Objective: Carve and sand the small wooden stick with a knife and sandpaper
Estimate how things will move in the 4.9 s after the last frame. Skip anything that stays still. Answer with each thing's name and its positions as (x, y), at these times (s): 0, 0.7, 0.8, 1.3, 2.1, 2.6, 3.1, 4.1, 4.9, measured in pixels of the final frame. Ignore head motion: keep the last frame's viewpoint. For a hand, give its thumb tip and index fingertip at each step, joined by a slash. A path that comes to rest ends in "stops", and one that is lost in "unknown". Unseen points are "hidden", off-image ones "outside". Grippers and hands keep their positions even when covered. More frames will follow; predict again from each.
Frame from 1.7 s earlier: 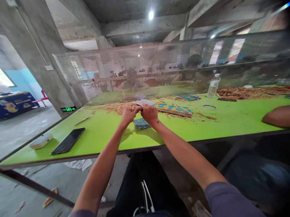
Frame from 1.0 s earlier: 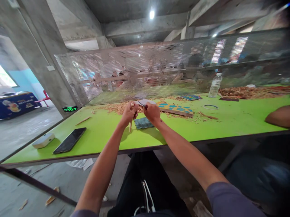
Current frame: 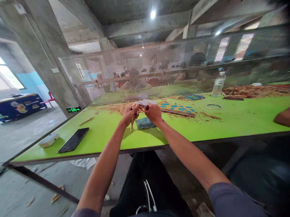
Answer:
small wooden stick: (133, 119) (137, 107) (137, 108) (138, 108) (136, 113) (137, 110) (137, 108) stops
left hand: (139, 104)/(141, 109) (143, 107)/(136, 112) (143, 108)/(135, 112) (142, 108)/(134, 113) (142, 108)/(138, 111) (143, 110)/(135, 113) (142, 107)/(134, 114) (144, 109)/(134, 114) (144, 106)/(134, 113)

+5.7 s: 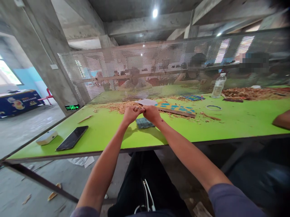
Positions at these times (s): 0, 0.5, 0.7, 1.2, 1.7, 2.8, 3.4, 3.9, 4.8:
left hand: (144, 110)/(133, 113) (141, 107)/(133, 114) (140, 105)/(132, 113) (139, 107)/(138, 108) (137, 107)/(139, 107) (143, 110)/(136, 111) (147, 111)/(134, 114) (145, 108)/(133, 114) (145, 110)/(134, 113)

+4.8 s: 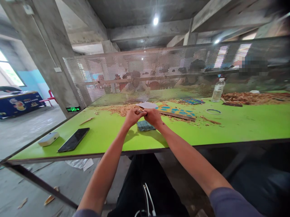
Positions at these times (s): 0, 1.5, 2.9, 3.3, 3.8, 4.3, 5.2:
small wooden stick: (140, 112) (139, 111) (137, 110) (138, 111) (139, 112) (138, 110) (130, 117)
red-handled carving knife: (146, 113) (147, 111) (145, 111) (146, 112) (146, 113) (148, 108) (158, 117)
left hand: (146, 113)/(136, 116) (141, 110)/(141, 113) (143, 109)/(136, 116) (144, 110)/(135, 115) (145, 111)/(136, 116) (143, 107)/(136, 114) (135, 106)/(133, 105)
right hand: (144, 112)/(144, 114) (146, 111)/(147, 112) (146, 110)/(148, 111) (145, 111)/(145, 114) (144, 114)/(146, 118) (149, 108)/(150, 108) (159, 119)/(159, 117)

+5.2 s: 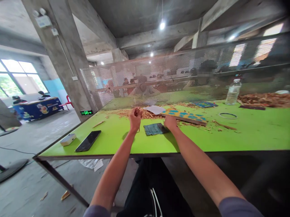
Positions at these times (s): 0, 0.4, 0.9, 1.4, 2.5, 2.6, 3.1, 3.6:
small wooden stick: (138, 121) (138, 121) (145, 122) (151, 119) (146, 127) (147, 128) (148, 129) (150, 129)
red-handled carving knife: (166, 121) (166, 122) (171, 126) stops
blue-gray sandpaper: (155, 129) (155, 129) (155, 129) (155, 129) (146, 132) stops
left hand: (143, 110)/(141, 109) (141, 111)/(137, 109) (143, 111)/(137, 108) (153, 123)/(150, 119) (147, 134)/(146, 125) (147, 134)/(146, 125) (147, 134)/(147, 127) (146, 133)/(147, 128)
right hand: (167, 122)/(167, 121) (167, 122)/(167, 119) (145, 118)/(146, 120) (152, 119)/(151, 119) (148, 130)/(146, 128) (149, 130)/(147, 129) (149, 129)/(148, 129) (151, 129)/(150, 129)

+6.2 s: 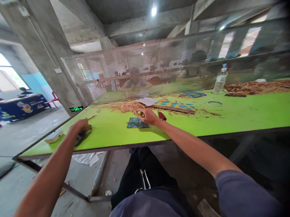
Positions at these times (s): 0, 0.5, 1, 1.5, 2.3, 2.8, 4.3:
small wooden stick: (140, 115) (139, 113) (137, 115) (141, 120) stops
left hand: (95, 124)/(92, 119) (135, 109)/(135, 110) (136, 115)/(136, 113) (136, 120)/(137, 119) (137, 121)/(137, 120) (137, 121)/(137, 121) (140, 126)/(138, 121)
right hand: (139, 116)/(136, 112) (142, 116)/(139, 113) (142, 117)/(137, 114) (141, 121)/(143, 121) (141, 122)/(142, 122) (140, 122)/(142, 121) (140, 119)/(141, 122)

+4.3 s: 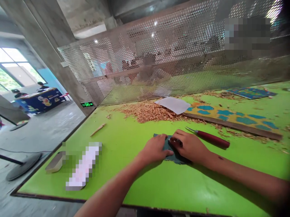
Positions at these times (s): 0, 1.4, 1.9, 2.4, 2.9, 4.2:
left hand: (173, 154)/(168, 143) (172, 155)/(169, 144) (172, 155)/(167, 135) (171, 155)/(169, 138) (171, 155)/(169, 142) (171, 156)/(168, 141)

